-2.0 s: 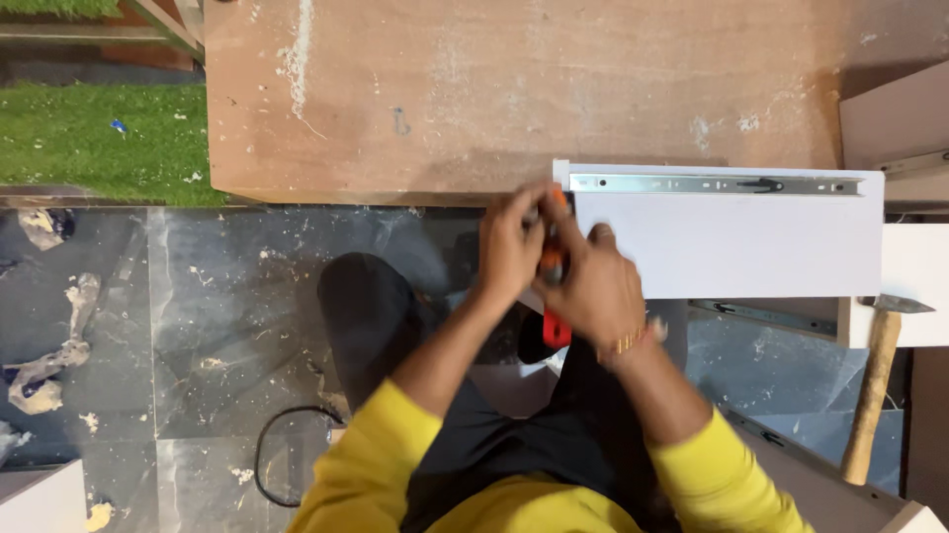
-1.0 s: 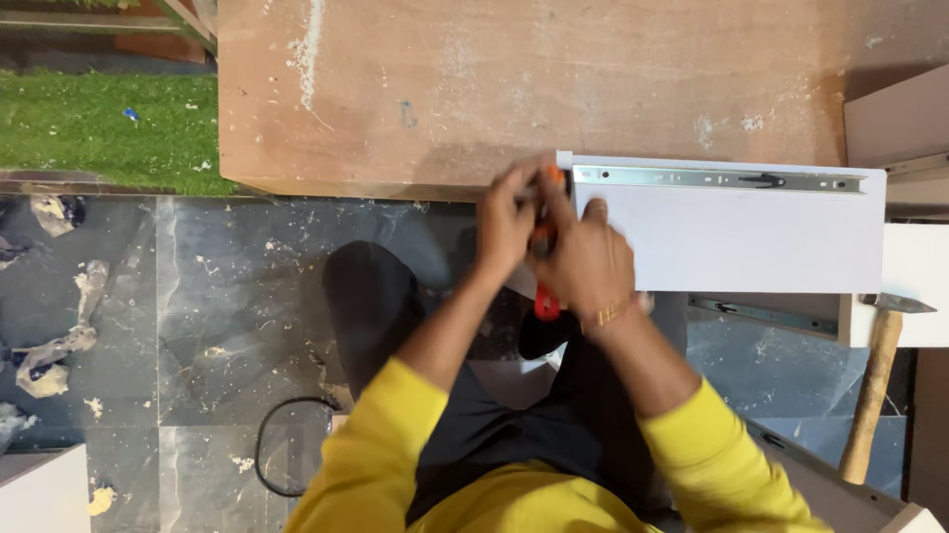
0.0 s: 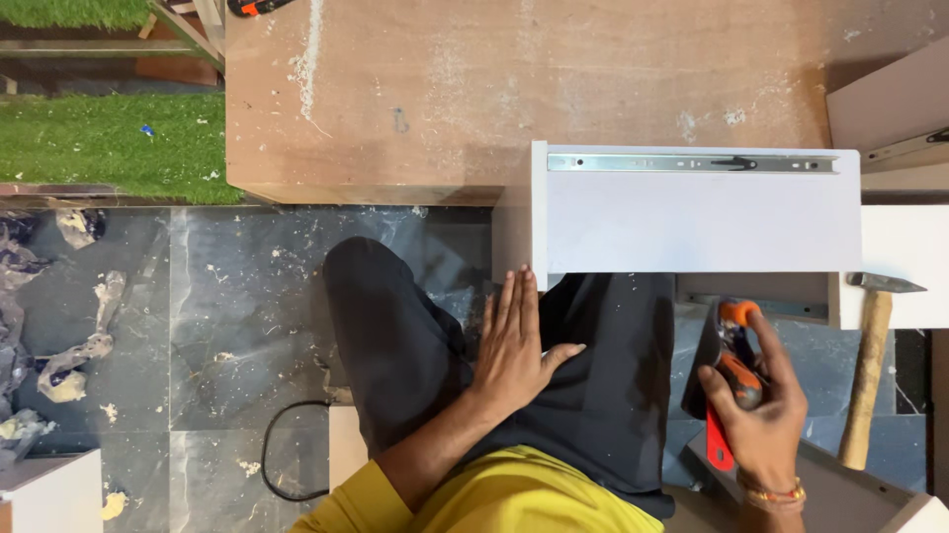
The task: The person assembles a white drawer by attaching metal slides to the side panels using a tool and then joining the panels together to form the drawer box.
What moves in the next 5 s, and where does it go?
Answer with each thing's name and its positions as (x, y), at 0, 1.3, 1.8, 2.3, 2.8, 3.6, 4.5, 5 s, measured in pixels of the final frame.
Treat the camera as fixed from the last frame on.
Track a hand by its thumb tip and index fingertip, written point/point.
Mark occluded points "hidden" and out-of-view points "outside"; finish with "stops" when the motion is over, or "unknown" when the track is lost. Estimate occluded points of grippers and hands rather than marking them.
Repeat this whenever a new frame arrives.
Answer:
white drawer with plywood bottom and metal slides: (690, 212) (647, 208) (648, 203) (680, 203) (691, 223) (694, 284) (685, 317) (727, 415)
small black and orange hand plane: (727, 376) outside outside hidden hidden hidden hidden hidden
left hand: (579, 347)/(525, 273) (498, 141)/(496, 126) (503, 158)/(497, 127) (534, 142)/(527, 110) (538, 264)/(507, 227) (511, 270)/(544, 281) (526, 334)/(553, 333) (472, 396)/(513, 391)
right hand: (706, 373)/(756, 314) outside outside outside (675, 169)/(714, 142) (736, 214)/(752, 200) (890, 218)/(899, 241) unknown

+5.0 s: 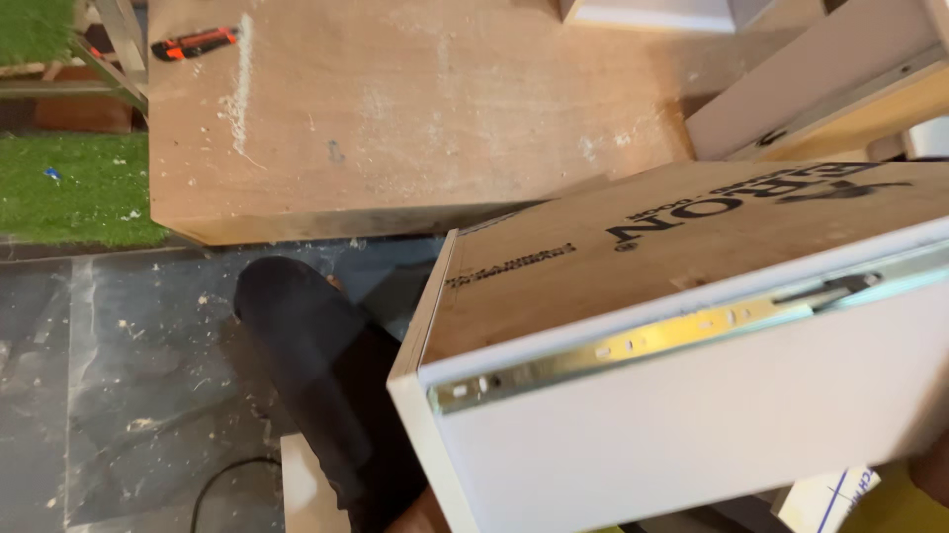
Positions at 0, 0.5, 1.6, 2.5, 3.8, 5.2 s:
white drawer with plywood bottom and metal slides: (682, 341) (626, 206) (497, 172) (516, 99) (491, 160) (524, 121)
small black and orange hand plane: hidden hidden hidden hidden outside (460, 214)
left hand: (468, 373)/(503, 364) (387, 301)/(422, 289) (361, 203)/(376, 206) (395, 154)/(396, 149) (427, 211)/(394, 182) (467, 232)/(417, 190)

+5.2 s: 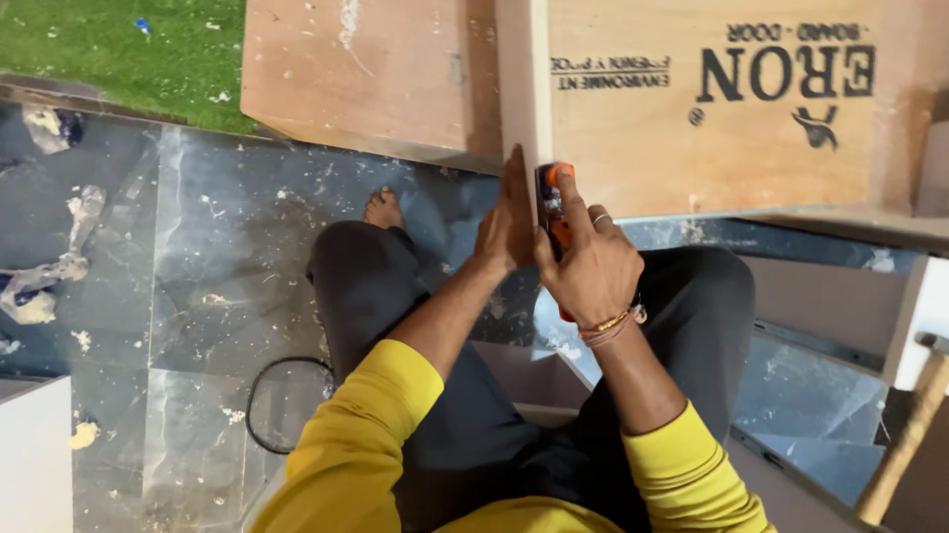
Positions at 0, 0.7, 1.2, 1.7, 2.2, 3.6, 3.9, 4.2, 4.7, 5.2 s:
white drawer with plywood bottom and metal slides: (690, 96) (698, 94) (690, 103) (693, 101) (693, 107) (696, 56) (708, 50) (700, 54) (710, 56) (698, 45)
small black and orange hand plane: (558, 225) (556, 126) (549, 264) (557, 73) (566, 57) (558, 28) outside (558, 180) outside outside
left hand: (555, 218)/(511, 147) (550, 231)/(522, 151) (556, 221)/(524, 159) (554, 223)/(524, 151) (552, 227)/(527, 156) (557, 235)/(523, 161) (560, 233)/(526, 159) (564, 221)/(527, 154) (563, 238)/(526, 165) (563, 238)/(523, 163)
right hand: (543, 232)/(571, 166) (539, 129)/(567, 71) (534, 260)/(558, 205) (549, 89)/(568, 42) (549, 83)/(577, 39) (550, 27)/outside outside (544, 176)/(570, 112) outside outside

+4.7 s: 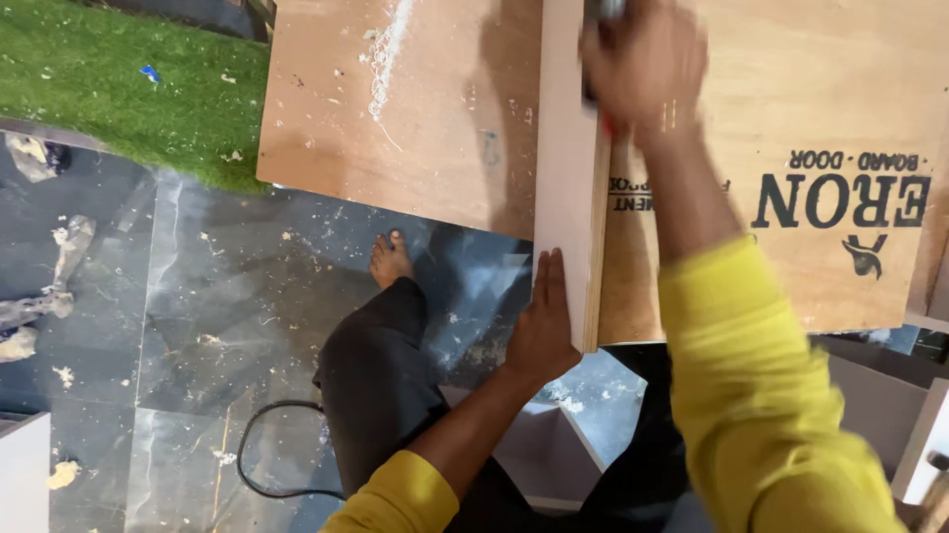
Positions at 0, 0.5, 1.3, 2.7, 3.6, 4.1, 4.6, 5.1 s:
white drawer with plywood bottom and metal slides: (756, 163) (745, 150) (766, 103) (750, 189) (745, 190) (748, 163) (757, 125) (750, 114)
small black and orange hand plane: (602, 44) (596, 54) outside (587, 297) (574, 390) (577, 296) (598, 18) (771, 192)
left hand: (581, 327)/(547, 250) (582, 330)/(543, 249) (575, 318)/(545, 240) (583, 300)/(553, 226) (576, 305)/(547, 231) (592, 301)/(569, 235) (584, 307)/(565, 244) (549, 296)/(572, 221)
right hand: (590, 28)/(608, 28) (587, 58)/outside outside (571, 292)/(590, 238) (557, 378)/(578, 329) (557, 288)/(587, 232) (599, 36)/outside (739, 201)/(815, 118)

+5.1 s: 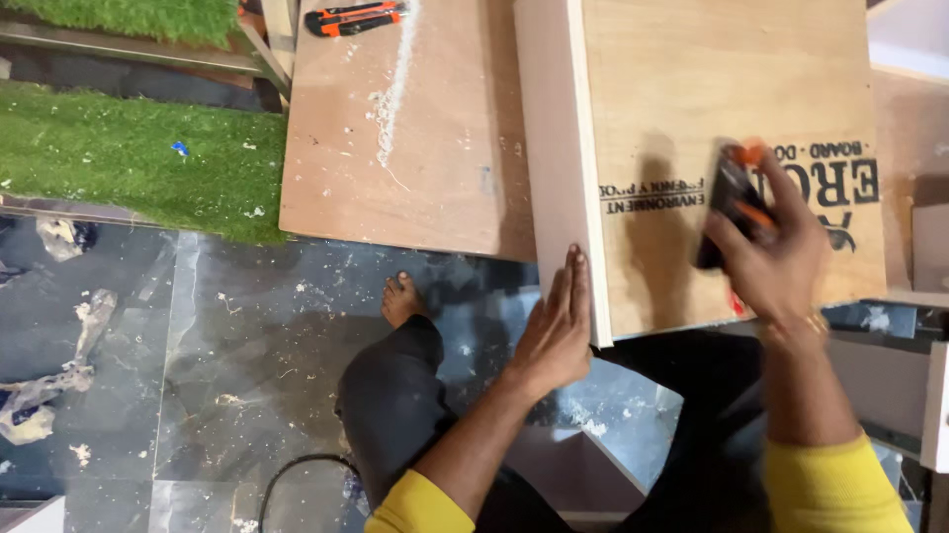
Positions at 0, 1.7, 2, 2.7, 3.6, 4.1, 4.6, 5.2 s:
white drawer with plywood bottom and metal slides: (712, 155) (720, 156) (696, 156) (686, 156) (604, 218) (656, 242) (643, 247) (662, 259)
small black and orange hand plane: (740, 215) hidden outside hidden outside stops
left hand: (562, 326)/(576, 255) (509, 373)/(546, 326) (493, 335)/(531, 278) outside (272, 218)/(265, 207) (436, 400)/(387, 384) (515, 452)/(479, 440) (439, 97)/(423, 119)

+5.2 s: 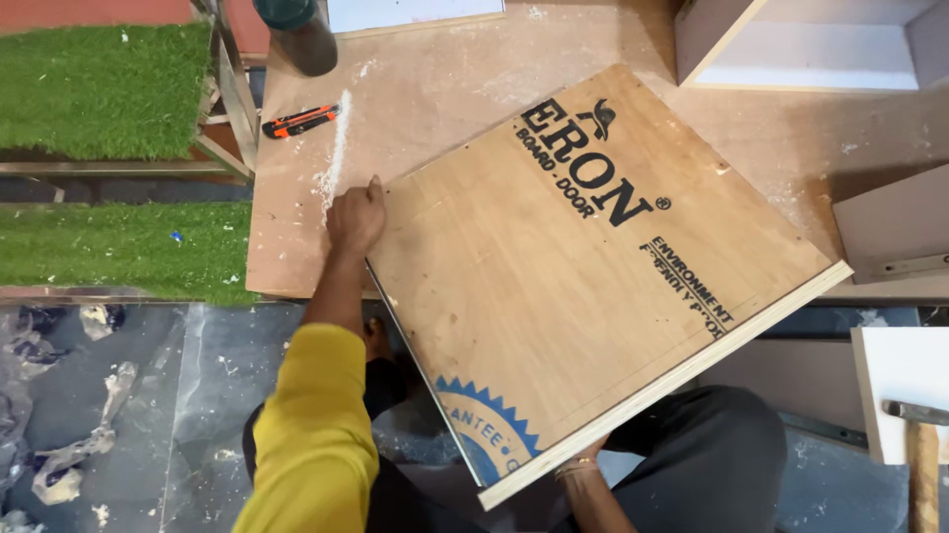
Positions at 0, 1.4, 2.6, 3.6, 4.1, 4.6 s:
white drawer with plywood bottom and metal slides: (586, 281) (450, 194) (488, 194) (441, 211) (432, 218) (435, 224)
small black and orange hand plane: outside outside outside (638, 358) (576, 372) (582, 242)
left hand: (375, 179)/(371, 197) (290, 272)/(292, 292) (584, 288)/(578, 247) (552, 237)/(549, 204) stops
right hand: (614, 401)/(576, 374) (592, 225)/(559, 224) (944, 421)/outside (627, 363)/(664, 308) (565, 364)/(586, 318) (571, 244)/(590, 205)

